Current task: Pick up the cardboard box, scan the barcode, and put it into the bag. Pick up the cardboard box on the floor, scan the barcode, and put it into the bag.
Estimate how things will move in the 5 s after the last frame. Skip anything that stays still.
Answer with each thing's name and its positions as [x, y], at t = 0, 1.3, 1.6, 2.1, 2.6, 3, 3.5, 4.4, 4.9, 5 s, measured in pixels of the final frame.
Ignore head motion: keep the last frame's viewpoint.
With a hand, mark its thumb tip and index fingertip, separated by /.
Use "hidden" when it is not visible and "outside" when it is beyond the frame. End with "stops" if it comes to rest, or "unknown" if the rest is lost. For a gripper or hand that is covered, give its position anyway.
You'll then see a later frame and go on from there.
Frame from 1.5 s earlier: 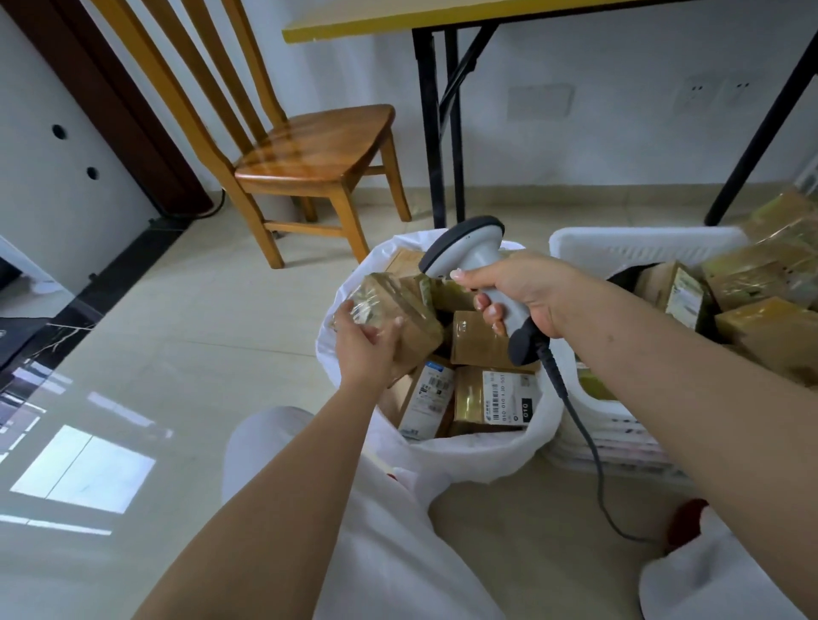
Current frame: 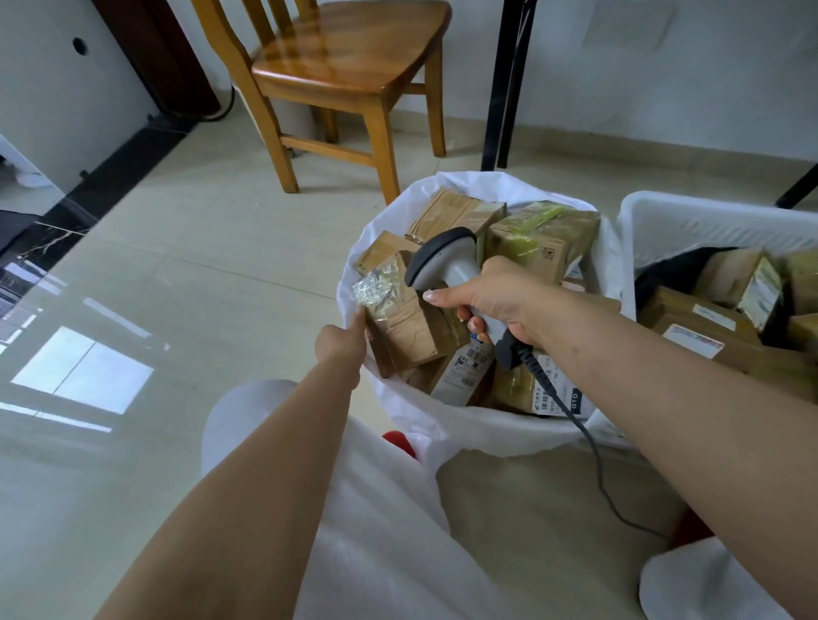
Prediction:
gray corded barcode scanner: [463, 284] [589, 285] [713, 303] [771, 321] outside outside outside outside outside outside
small tape-wrapped cardboard box: [404, 317] [376, 321] [376, 321] [376, 321] [376, 321] hidden hidden hidden hidden hidden
left hand: [362, 302]/[358, 344] [394, 287]/[386, 288] [560, 219]/[571, 210] [732, 251]/[742, 242] outside outside outside outside outside outside
right hand: [425, 300]/[454, 304] [542, 298]/[562, 312] [665, 301]/[683, 314] [732, 315]/[739, 329] outside outside outside outside outside outside

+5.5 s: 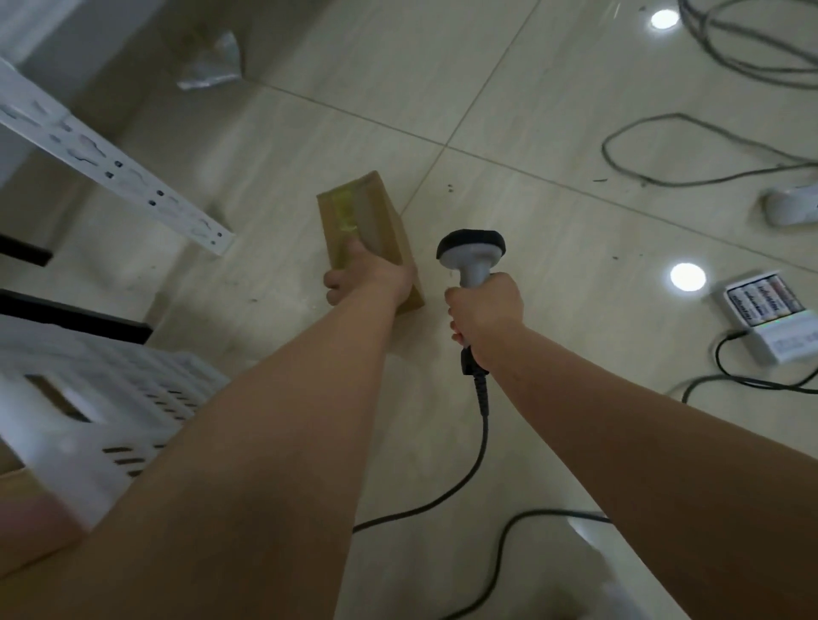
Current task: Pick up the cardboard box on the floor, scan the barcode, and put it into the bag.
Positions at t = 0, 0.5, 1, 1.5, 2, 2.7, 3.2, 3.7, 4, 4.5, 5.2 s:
gray corded barcode scanner: [473, 275] [495, 372] hidden hidden hidden hidden hidden hidden hidden hidden hidden
rectangular cardboard box with yellow tape and white label: [368, 240] [373, 220] hidden hidden hidden hidden hidden hidden hidden hidden hidden
left hand: [414, 261]/[345, 239] [443, 333]/[293, 280] unknown
right hand: [449, 298]/[462, 292] [455, 401]/[472, 392] unknown

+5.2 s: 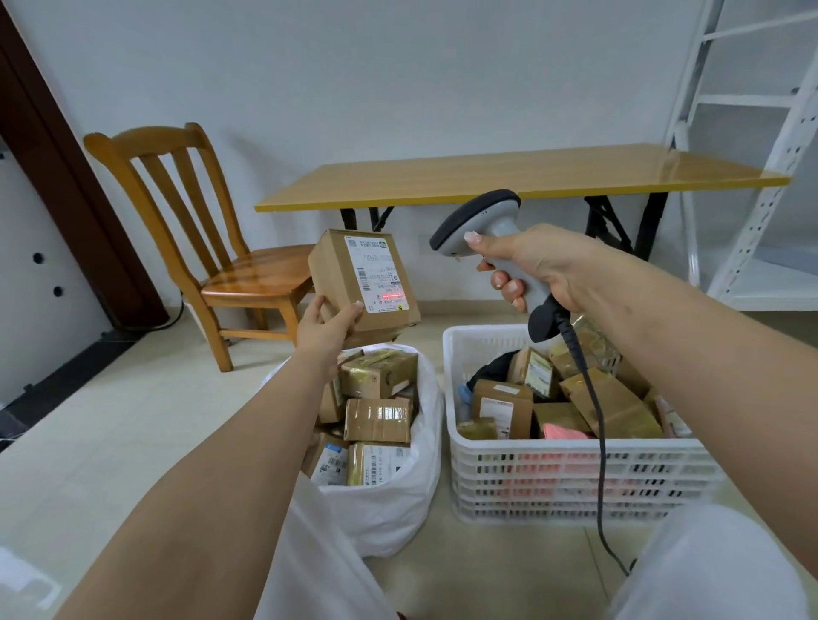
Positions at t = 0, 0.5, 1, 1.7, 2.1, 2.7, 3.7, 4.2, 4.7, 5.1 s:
gray corded barcode scanner: [498, 245] [421, 293] [388, 349] [387, 381] [381, 384] [351, 390] [398, 378] [427, 419] [426, 437] [435, 394]
rectangular cardboard box with yellow tape and white label: [364, 285] [308, 314] [305, 387] [320, 406] [324, 436] [336, 516] stops
large white woven bag: [364, 447] [364, 447] [364, 447] [364, 447] [364, 447] [364, 447] [335, 448] stops
left hand: [361, 305]/[325, 295] [306, 330]/[268, 325] [308, 403]/[267, 380] [341, 432]/[292, 394] [297, 409]/[286, 423] [287, 487]/[286, 480] [273, 479]/[237, 474] [271, 484]/[267, 488] [255, 483]/[251, 489] [240, 454]/[242, 464]
right hand: [459, 237]/[478, 269] [387, 288]/[402, 309] [363, 352]/[375, 365] [368, 391]/[380, 397] [361, 396]/[374, 402] [319, 403]/[347, 405] [371, 391]/[394, 394] [389, 437]/[432, 427] [407, 464]/[437, 446] [411, 422]/[441, 411]

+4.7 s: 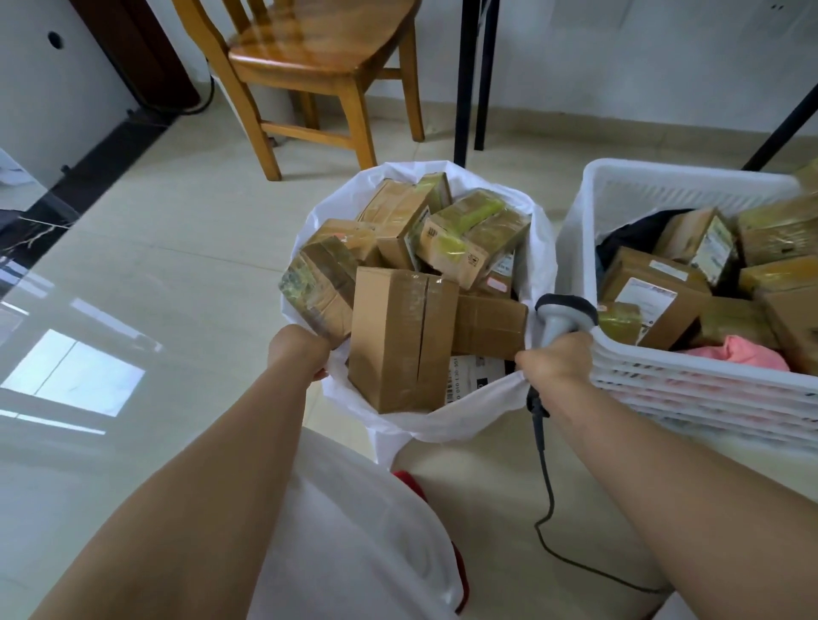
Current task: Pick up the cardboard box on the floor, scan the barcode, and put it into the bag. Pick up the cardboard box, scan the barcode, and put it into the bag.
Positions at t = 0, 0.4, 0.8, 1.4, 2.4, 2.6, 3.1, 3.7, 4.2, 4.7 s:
gray corded barcode scanner: [560, 330] [595, 274] [580, 308] [597, 291] [718, 259] [629, 205] [503, 191] [525, 182] [560, 144] [573, 163]
large white woven bag: [418, 307] [425, 314] [425, 322] [417, 336] [436, 342] [436, 342] [438, 310] [442, 317] [433, 299] [431, 310]
left hand: [324, 350]/[320, 358] [304, 316]/[308, 331] [315, 347]/[315, 358] [408, 290]/[377, 269] [441, 254]/[414, 218] [390, 212]/[366, 191] [341, 179]/[325, 186] [376, 208]/[361, 235] [337, 165]/[331, 162] [335, 163]/[335, 166]
right hand: [528, 361]/[571, 343] [549, 310]/[593, 298] [552, 318]/[583, 325] [550, 321]/[582, 308] [664, 267]/[673, 289] [595, 221]/[613, 230] [483, 202]/[504, 199] [518, 209]/[525, 200] [544, 176]/[555, 162] [549, 188]/[573, 181]

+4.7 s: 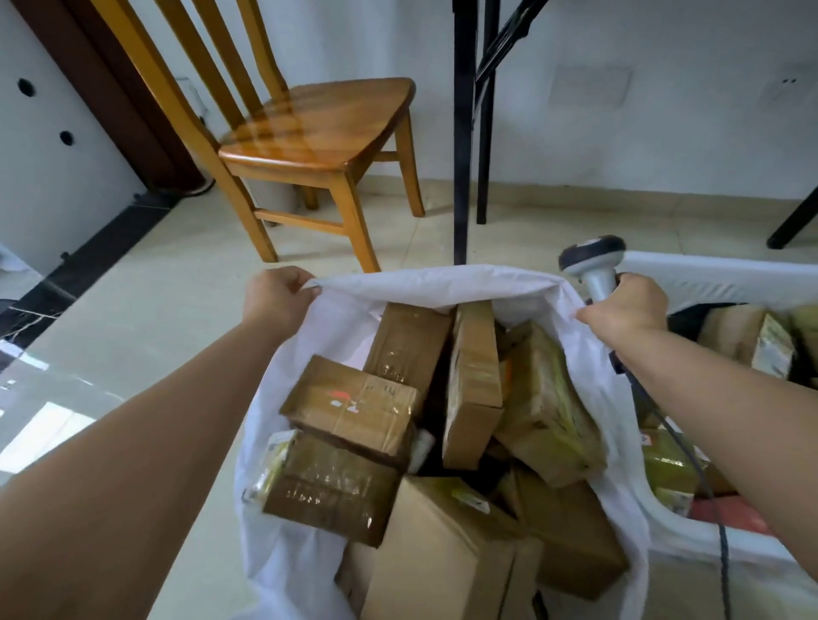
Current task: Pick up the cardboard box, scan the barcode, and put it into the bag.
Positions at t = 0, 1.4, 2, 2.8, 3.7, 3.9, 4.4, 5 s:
gray corded barcode scanner: [598, 279] [628, 334] [634, 441] [717, 366] [696, 514] [714, 522] [677, 504] [764, 419]
large white woven bag: [435, 441] [431, 472] [419, 453] [428, 472] [422, 477] [423, 477] [415, 474] [446, 522]
left hand: [314, 285]/[315, 287] [262, 405]/[248, 420] [256, 490]/[269, 537] [221, 514]/[194, 537] [304, 617]/outside [277, 613]/outside [293, 586]/outside [178, 588]/[169, 615]
right hand: [571, 308]/[599, 297] [590, 353]/[627, 354] [608, 472]/[648, 461] [683, 409]/[723, 382] [675, 561]/[704, 535] [653, 553]/[711, 533] [659, 553]/[684, 525] [748, 498]/[793, 445]

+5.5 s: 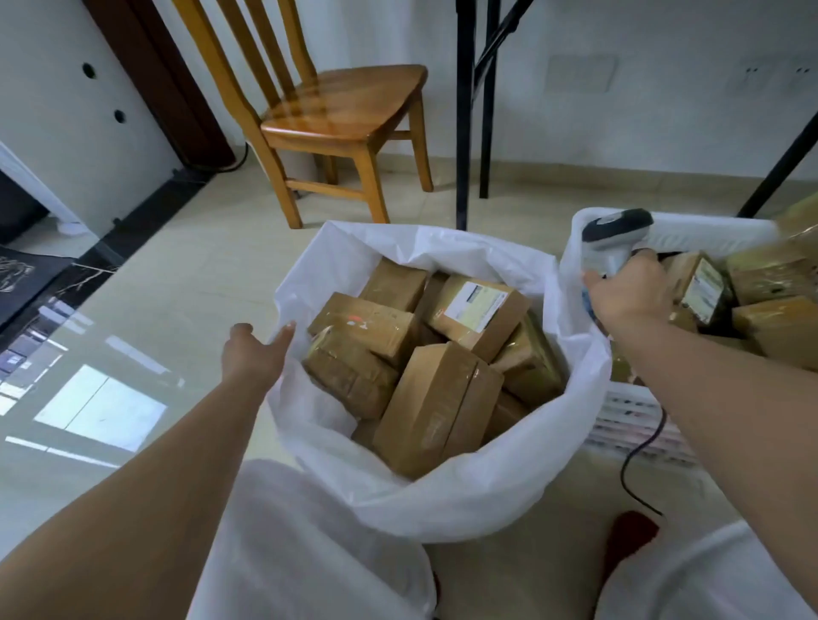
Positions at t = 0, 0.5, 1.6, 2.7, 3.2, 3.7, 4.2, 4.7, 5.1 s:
gray corded barcode scanner: [616, 245] [549, 272] [554, 212] [489, 222] [546, 136] [605, 215] [594, 312] [639, 268] [632, 286]
large white woven bag: [437, 381] [441, 380] [439, 335] [443, 336] [433, 305] [421, 308] [428, 323] [420, 329] [433, 332]
left hand: [290, 323]/[246, 331] [293, 318]/[291, 333] [334, 305]/[265, 308] [332, 235]/[335, 244] [280, 169]/[291, 165] [350, 233]/[321, 218] [412, 415]/[404, 364] [340, 343]/[334, 338] [383, 359]/[353, 393]
right hand: [584, 268]/[625, 267] [533, 296]/[552, 294] [519, 235]/[559, 229] [490, 242]/[497, 236] [540, 172]/[546, 158] [573, 234]/[604, 237] [572, 323]/[605, 330] [607, 311]/[638, 299] [597, 315]/[632, 315]

